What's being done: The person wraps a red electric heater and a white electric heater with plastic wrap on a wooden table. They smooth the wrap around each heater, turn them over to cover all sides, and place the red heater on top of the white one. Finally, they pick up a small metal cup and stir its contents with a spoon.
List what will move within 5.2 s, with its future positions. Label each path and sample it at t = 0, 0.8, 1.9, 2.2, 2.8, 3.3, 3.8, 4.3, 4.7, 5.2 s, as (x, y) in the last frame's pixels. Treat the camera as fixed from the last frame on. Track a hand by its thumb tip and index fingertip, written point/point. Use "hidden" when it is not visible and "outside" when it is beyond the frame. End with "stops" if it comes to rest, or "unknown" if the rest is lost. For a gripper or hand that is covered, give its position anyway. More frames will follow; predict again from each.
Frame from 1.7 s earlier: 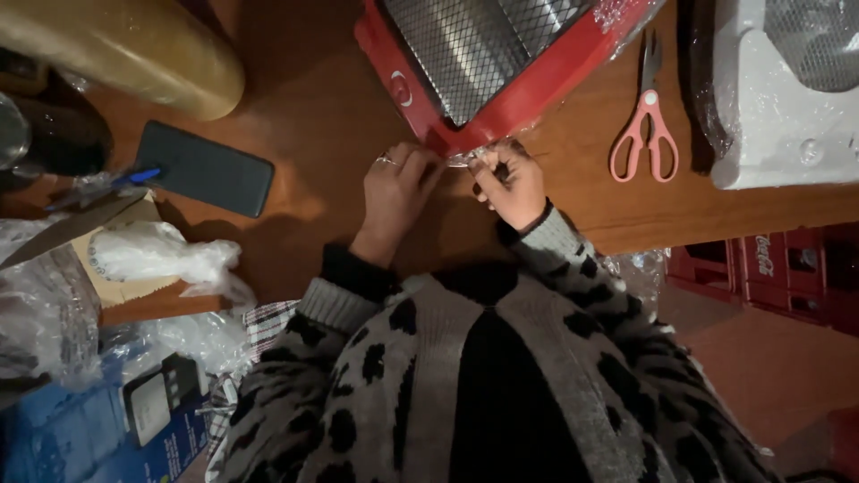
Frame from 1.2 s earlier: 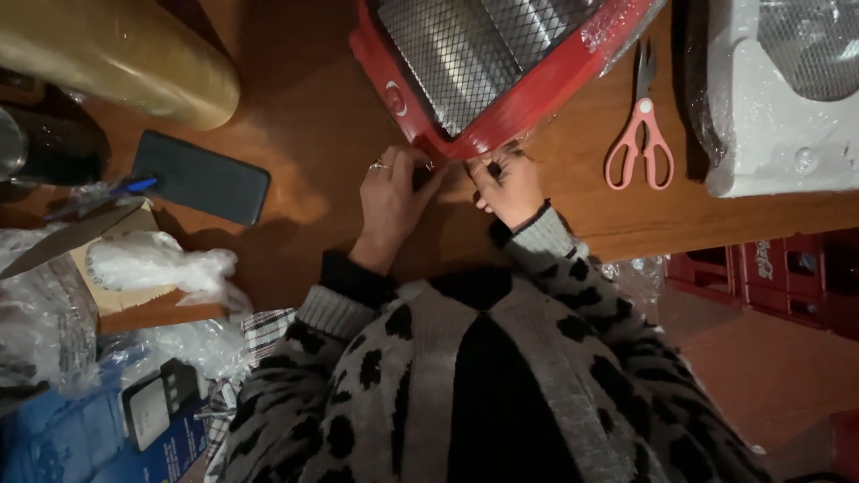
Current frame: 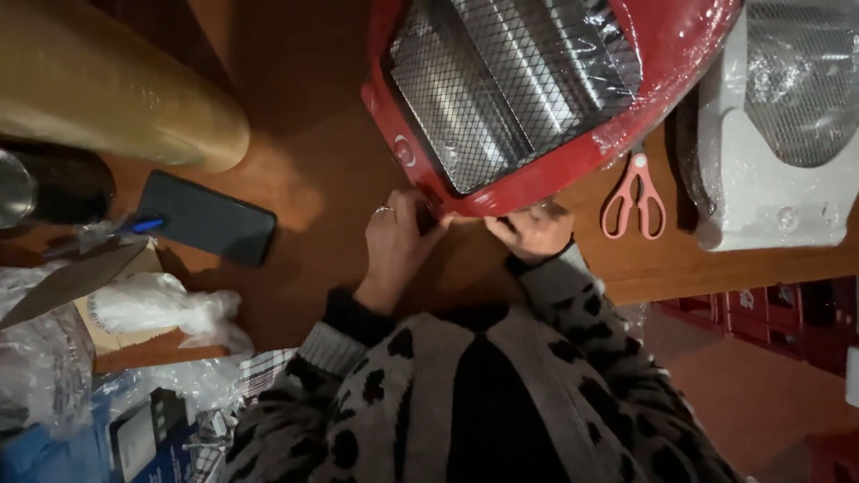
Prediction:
red electric heater: (523, 78) (528, 73) (563, 60) (541, 51) (531, 82) (532, 70) (540, 70) (522, 57) stops
left hand: (448, 217)/(419, 199) (446, 222)/(423, 203) (398, 110)/(363, 55) outside (377, 54)/outside outside outside outside outside outside
right hand: (490, 211)/(499, 202) (487, 204)/(483, 192) (565, 222)/(580, 211) (596, 210)/(697, 139) (684, 119)/(705, 53) outside (706, 62)/outside outside outside outside

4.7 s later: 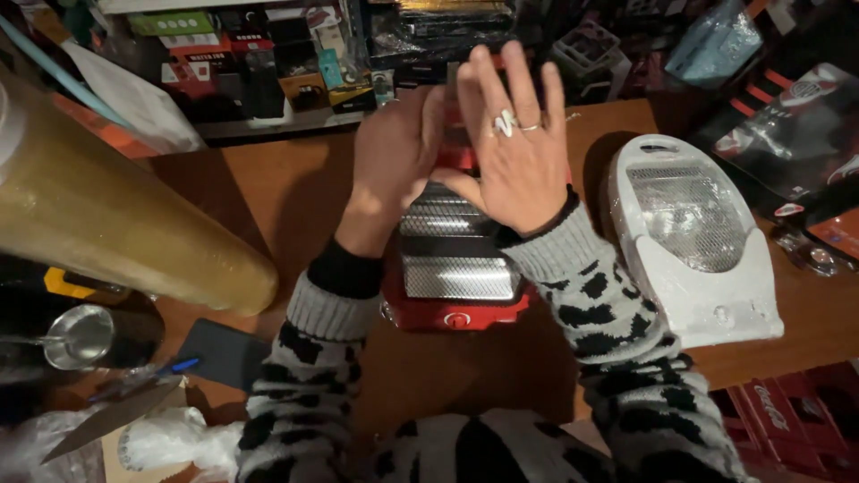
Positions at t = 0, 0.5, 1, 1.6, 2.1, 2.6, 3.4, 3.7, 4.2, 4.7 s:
red electric heater: (459, 217) (462, 216) (471, 213) (479, 217) (484, 221) (501, 218) (399, 146) (403, 152) (430, 135) (430, 135)
pink-handled scissors: (610, 287) (610, 287) (610, 287) (610, 287) (610, 287) (610, 287) (610, 287) (610, 287) (610, 287) (645, 273)
left hand: (439, 96)/(441, 98) (435, 93)/(439, 109) (438, 96)/(442, 101) (435, 119)/(432, 93) (439, 169)/(404, 117) (427, 306)/(380, 259) (399, 257)/(356, 244) (401, 259)/(343, 239) (474, 291)/(446, 259) (639, 339)/(640, 298)
right hand: (431, 173)/(467, 69) (463, 166)/(555, 76) (490, 211)/(588, 143) (484, 270)/(559, 226) (479, 303)/(548, 257) (524, 326)/(577, 282) (453, 250)/(470, 224) (452, 246)/(481, 214) (493, 281)/(514, 245) (680, 297)/(714, 239)

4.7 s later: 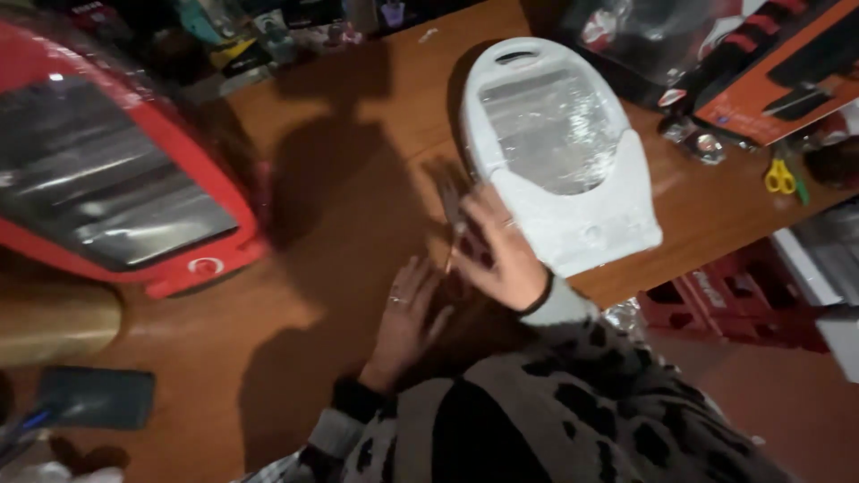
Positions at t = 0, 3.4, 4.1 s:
white electric heater: (560, 154) (560, 154) (502, 154)
pink-handled scissors: (458, 235) (415, 266) (415, 266)
left hand: (445, 307)/(433, 269) (572, 200)/(565, 176) (449, 185)/(434, 181)
right hand: (453, 263)/(465, 200) outside (571, 172)/(567, 154)

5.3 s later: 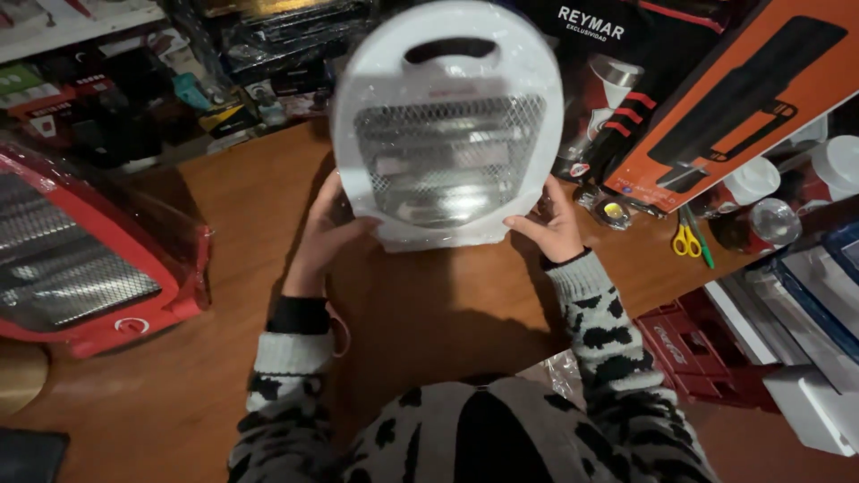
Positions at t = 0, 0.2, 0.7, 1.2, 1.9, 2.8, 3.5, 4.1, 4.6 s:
white electric heater: (447, 145) (455, 147) (458, 156) (442, 176) (426, 165) (422, 166) (426, 174) (421, 172) (420, 170)
left hand: (375, 222)/(362, 163) (381, 220)/(369, 159) (383, 174)/(353, 96) (405, 136)/(383, 64) (392, 137)/(373, 82) (387, 133)/(370, 79) (360, 122)/(361, 79) stops
right hand: (509, 222)/(528, 169) (510, 223)/(529, 172) (516, 227)/(536, 172) (531, 196)/(587, 99) (402, 127)/(359, 75) (523, 101)/(501, 35) (559, 149)/(550, 80) (477, 135)/(509, 55) (513, 102)/(506, 64)

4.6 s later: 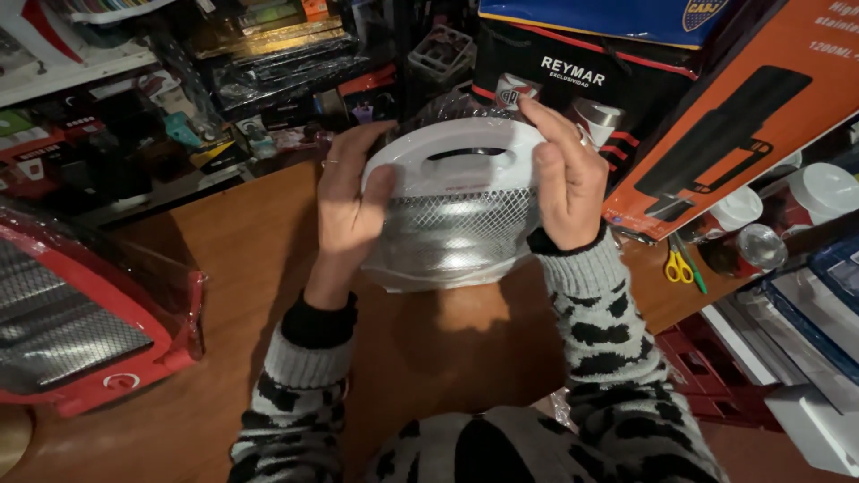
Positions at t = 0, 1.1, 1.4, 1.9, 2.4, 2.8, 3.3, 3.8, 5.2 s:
white electric heater: (456, 209) (481, 211) (468, 201) (460, 185) (452, 176) (423, 198) (411, 208) (409, 212) (400, 212)
left hand: (390, 165)/(385, 125) (435, 160)/(427, 116) (393, 162)/(399, 113) (356, 202)/(348, 143) (362, 201)/(341, 164) (343, 189)/(324, 158) (343, 200)/(327, 188) (347, 245)/(337, 231) (369, 268)/(330, 246)
right hand: (540, 142)/(531, 107) (575, 148)/(559, 108) (568, 156)/(563, 102) (559, 171)/(571, 119) (540, 171)/(553, 120) (491, 149)/(497, 116) (467, 173)/(470, 142) (495, 203)/(480, 179) (436, 298)/(450, 237)

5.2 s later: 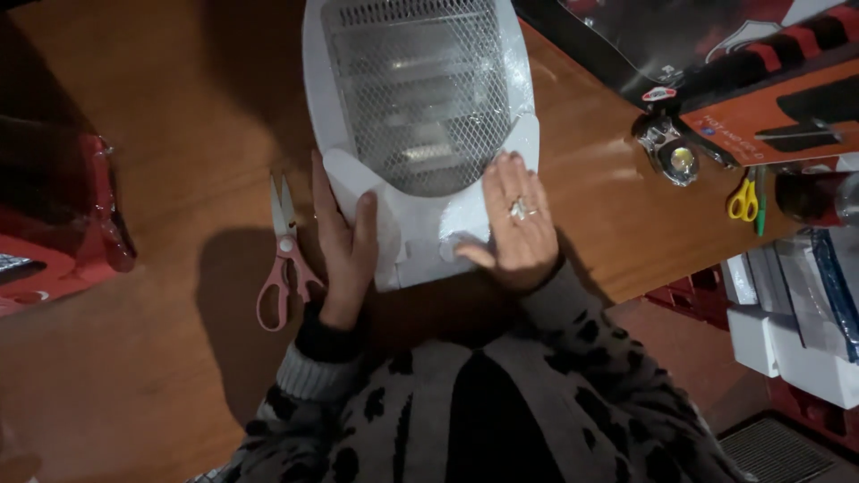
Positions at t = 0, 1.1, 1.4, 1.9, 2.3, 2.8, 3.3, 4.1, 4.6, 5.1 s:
white electric heater: (423, 121) (424, 126) (427, 127) (426, 129) (433, 130) (432, 131) (426, 132) (433, 130) (429, 132) (428, 140)
left hand: (368, 194)/(316, 154) (371, 199)/(324, 157) (373, 199)/(325, 158) (375, 202)/(328, 159) (376, 204)/(328, 162) (377, 201)/(329, 162) (369, 201)/(326, 161) (371, 201)/(330, 162) (370, 201)/(332, 161) (365, 205)/(329, 168)
right hand: (452, 249)/(488, 173) (466, 95)/(516, 16) (451, 69)/outside (408, 62)/outside (364, 73)/outside (344, 149)/(335, 67) (374, 265)/(372, 169) (354, 138)/(347, 58) (458, 82)/(472, 5) (523, 147)/(536, 101)

